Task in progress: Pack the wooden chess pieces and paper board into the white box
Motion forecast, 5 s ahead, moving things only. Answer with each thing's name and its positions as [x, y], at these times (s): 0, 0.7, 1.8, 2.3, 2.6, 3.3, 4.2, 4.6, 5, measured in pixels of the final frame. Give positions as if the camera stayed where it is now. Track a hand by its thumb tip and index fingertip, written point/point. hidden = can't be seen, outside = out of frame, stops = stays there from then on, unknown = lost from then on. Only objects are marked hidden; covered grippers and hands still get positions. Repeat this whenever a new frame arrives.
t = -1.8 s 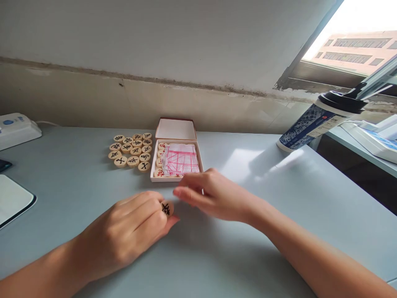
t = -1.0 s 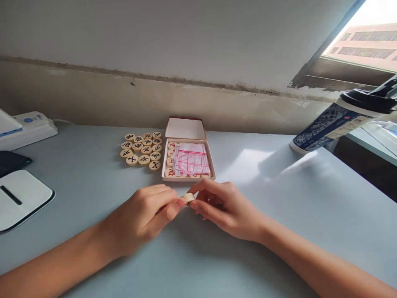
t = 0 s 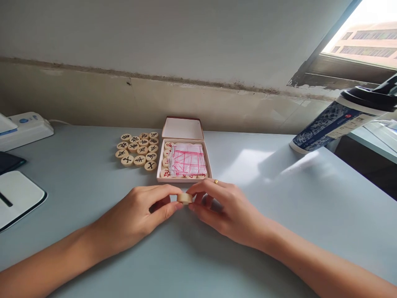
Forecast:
round wooden chess piece with black character: [185, 198] [185, 192] [183, 191] [183, 191] [185, 195] [184, 194] [187, 202] [188, 201] [187, 205]
left hand: [178, 203]/[185, 201] [180, 200]/[179, 204] [178, 196]/[177, 199] [177, 194]/[178, 191] [177, 203]/[178, 200] [173, 199]/[183, 193] [173, 207]/[186, 200] [172, 209]/[188, 205] [173, 219]/[184, 227]
right hand: [195, 204]/[188, 201] [194, 200]/[189, 196] [196, 204]/[182, 195] [193, 204]/[182, 209] [195, 199]/[188, 205] [191, 205]/[188, 216] [186, 238]/[185, 238] [186, 225]/[189, 226] [187, 218]/[184, 209]

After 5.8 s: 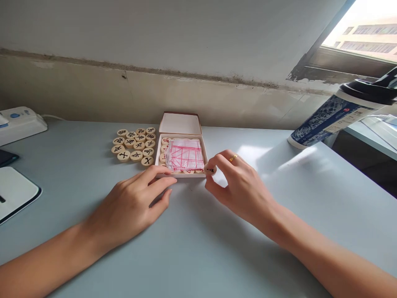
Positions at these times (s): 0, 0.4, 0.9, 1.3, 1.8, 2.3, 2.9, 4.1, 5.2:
round wooden chess piece with black character: [210, 171] [205, 165] [200, 166] [198, 167] [201, 167] stops
round wooden chess piece with black cross character: [123, 155] [123, 155] [123, 155] [123, 155] [123, 155] hidden hidden [181, 203] [182, 193]
left hand: [166, 189]/[177, 181] [165, 188]/[176, 180] [166, 187]/[176, 178] [164, 189]/[176, 181] [151, 176]/[160, 166] [123, 161]/[124, 164] [130, 161]/[129, 162] [177, 190]/[166, 216] [182, 197]/[181, 208]
right hand: [211, 174]/[209, 174] [210, 169]/[206, 169] [207, 173]/[201, 173] [204, 174]/[199, 172] [203, 181]/[194, 165] [206, 179]/[197, 162] [206, 178]/[197, 162] [196, 208]/[190, 207] [192, 203]/[187, 201]

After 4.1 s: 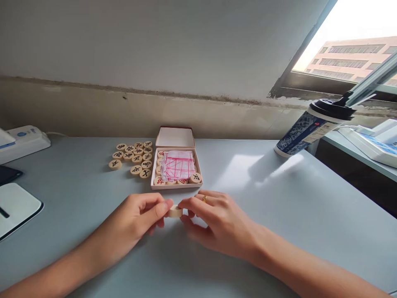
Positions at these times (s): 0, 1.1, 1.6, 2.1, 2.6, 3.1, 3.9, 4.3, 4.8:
round wooden chess piece with black cross character: [175, 212] [176, 203] [176, 203] [177, 211] [174, 208] [176, 202] [177, 198] [185, 174] [183, 178]
left hand: [171, 200]/[161, 224] [175, 206]/[175, 217] [176, 210]/[178, 208] [179, 218]/[170, 218] [180, 216]/[172, 211] [175, 206]/[171, 209] [170, 200]/[169, 198] [158, 192]/[166, 185] [158, 191]/[165, 188]
right hand: [188, 216]/[183, 216] [184, 211]/[179, 209] [185, 207]/[178, 202] [183, 212]/[173, 208] [183, 208]/[180, 215] [185, 206]/[172, 202] [185, 207]/[179, 204] [189, 180]/[184, 180] [186, 189]/[182, 182]

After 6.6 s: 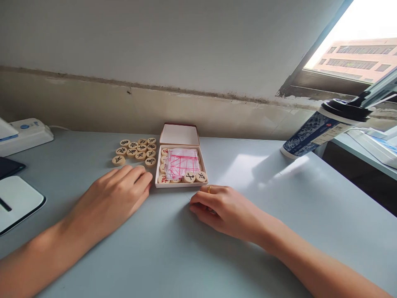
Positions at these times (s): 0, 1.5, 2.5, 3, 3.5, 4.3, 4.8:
round wooden chess piece with black cross character: hidden [181, 206] [180, 202] [180, 203] [174, 178] [177, 177] [177, 177]
left hand: [145, 184]/[144, 189] [175, 209]/[162, 228] [179, 205]/[177, 203] [179, 204]/[177, 200] [171, 180]/[175, 173] [128, 163]/[129, 161] [138, 174]/[140, 174]
right hand: [196, 206]/[194, 211] [188, 214]/[177, 203] [190, 207]/[183, 207] [190, 206]/[186, 207] [202, 184]/[197, 175] stops

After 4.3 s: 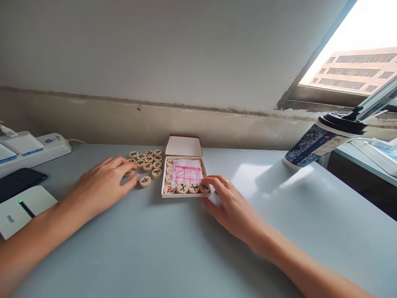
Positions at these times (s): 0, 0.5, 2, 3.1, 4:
round wooden chess piece with black character: [145, 180] [145, 183] [182, 208] [187, 214] [181, 205]
left hand: [137, 174]/[137, 172] [146, 184]/[148, 185] [184, 212]/[182, 218] [184, 217]/[185, 213] [171, 209]/[184, 205]
right hand: [207, 196]/[201, 186] [207, 196]/[201, 184] [195, 217]/[185, 208] [196, 218]/[192, 215] [195, 217]/[189, 212]

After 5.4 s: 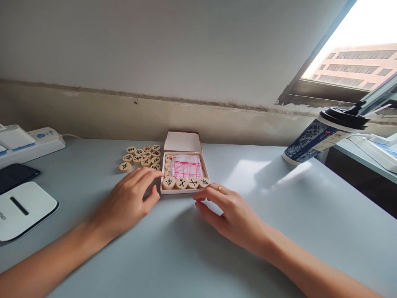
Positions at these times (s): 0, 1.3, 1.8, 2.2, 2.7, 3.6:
round wooden chess piece with black character: [125, 166] [178, 213] [187, 204] [185, 212] stops
left hand: [154, 183]/[163, 176] [174, 217]/[181, 212] [175, 212]/[168, 223] [180, 208]/[172, 225] [184, 212]/[182, 217] [185, 217]/[179, 218]
right hand: [200, 202]/[193, 202] [188, 219]/[184, 214] [196, 212]/[187, 209] [192, 219]/[182, 214] [193, 218]/[184, 212] [194, 213]/[186, 207]

